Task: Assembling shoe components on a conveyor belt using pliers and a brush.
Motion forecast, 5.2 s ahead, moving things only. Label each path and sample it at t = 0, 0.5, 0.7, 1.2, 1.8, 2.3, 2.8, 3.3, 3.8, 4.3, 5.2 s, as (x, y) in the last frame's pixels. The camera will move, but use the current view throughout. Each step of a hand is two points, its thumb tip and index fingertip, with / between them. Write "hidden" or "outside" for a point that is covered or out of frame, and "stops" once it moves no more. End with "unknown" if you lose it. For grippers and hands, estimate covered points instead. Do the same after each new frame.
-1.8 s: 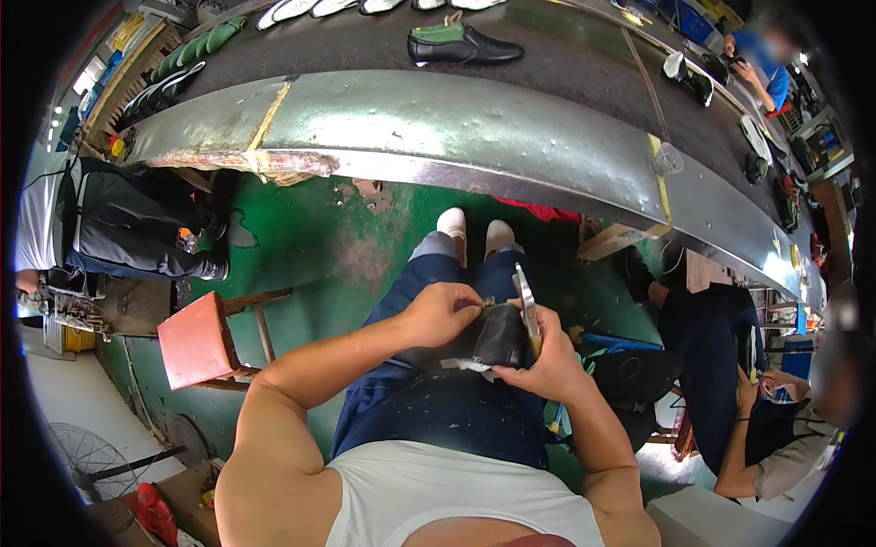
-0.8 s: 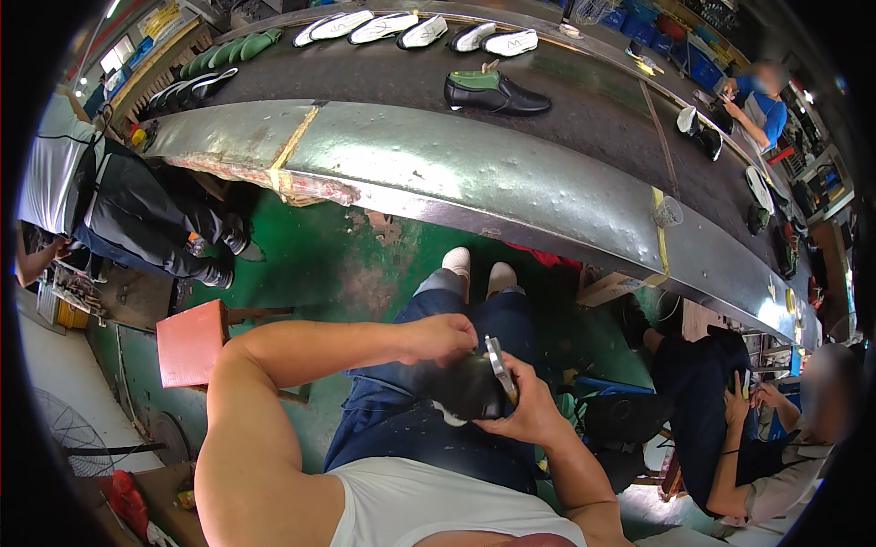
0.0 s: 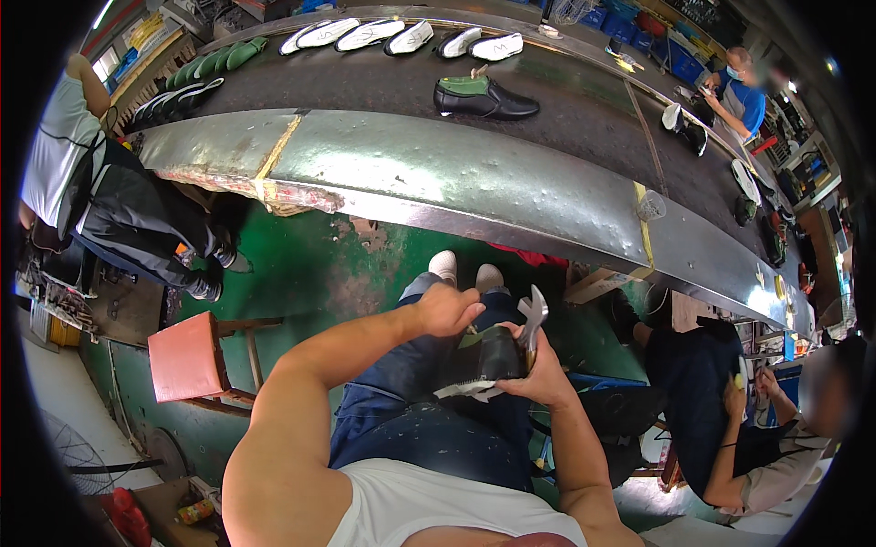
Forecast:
metal lasting pliers: (531, 325) (539, 327) (554, 322) (516, 337) (521, 393) (481, 384) (486, 376) (473, 381) (503, 358) (524, 360) (479, 371)
left hand: (482, 309)/(469, 303) (493, 293)/(478, 293) (486, 317)/(487, 297) (461, 327)/(456, 337) (461, 389)/(459, 345) (462, 393)/(461, 344) (452, 336)/(473, 352) (445, 332)/(456, 338) (462, 349)/(466, 327) (468, 364)/(485, 338) (457, 366)/(451, 340)
right hand: (500, 384)/(515, 328) (508, 389)/(522, 334) (520, 368)/(536, 325) (492, 341)/(494, 327) (520, 412)/(519, 396) (499, 404)/(499, 390) (498, 398)/(511, 395) (480, 398)/(484, 382) (508, 376)/(512, 357) (521, 378)/(525, 377) (479, 382)/(491, 381)

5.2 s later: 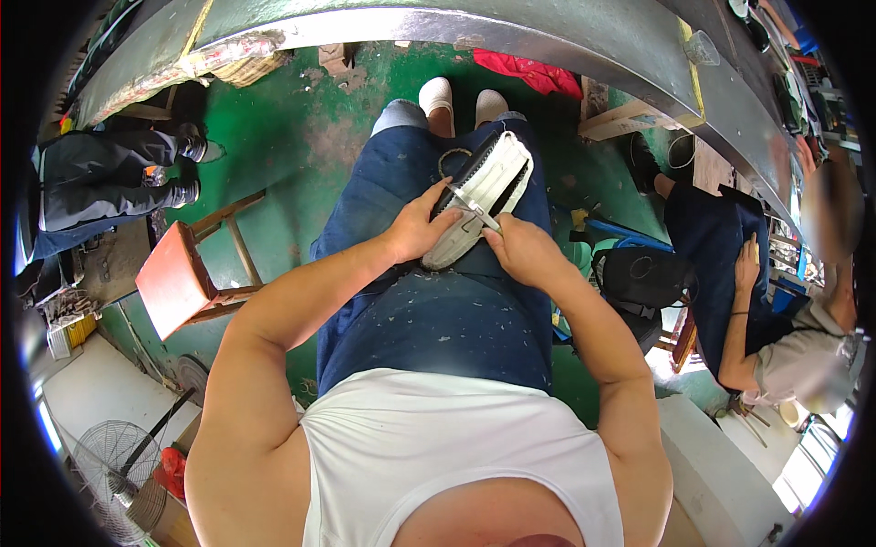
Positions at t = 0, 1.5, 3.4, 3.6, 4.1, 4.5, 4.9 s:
metal lasting pliers: (486, 219) (543, 215) (504, 207) (513, 206) (530, 214) (534, 153) (547, 210)
left hand: (458, 214)/(449, 180) (485, 128)/(497, 151) (486, 163)/(482, 161) (486, 164)/(482, 161) (499, 171)/(474, 165) (507, 178)/(482, 169) (504, 178)/(483, 169)
right hand: (487, 234)/(502, 231) (537, 245)/(534, 232) (499, 235)/(507, 241) (502, 226)/(501, 236) (536, 235)/(519, 242) (540, 180)/(542, 198) (547, 227)/(555, 242)

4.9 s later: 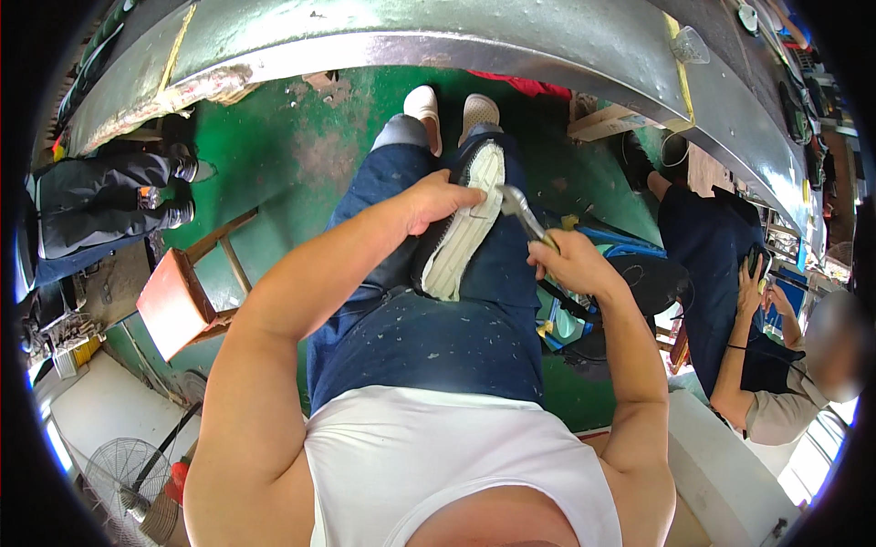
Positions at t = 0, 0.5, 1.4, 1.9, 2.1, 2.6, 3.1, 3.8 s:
black leather shoe on a green last: (461, 222) (459, 219) (476, 219) (469, 211) (468, 212) (386, 163) outside outside
metal lasting pliers: (531, 224) (484, 243) (499, 294) (485, 257) (509, 253) (578, 89) outside outside
left hand: (486, 193)/(466, 183) (482, 191)/(470, 184) (462, 252)/(441, 194) (454, 265)/(428, 193) (465, 244)/(438, 187) (374, 132)/(379, 118) outside outside
right hand: (531, 243)/(541, 257) (492, 262)/(503, 248) (504, 301)/(509, 318) (493, 277)/(505, 277) (515, 274)/(510, 280) (574, 115)/(586, 87) outside outside

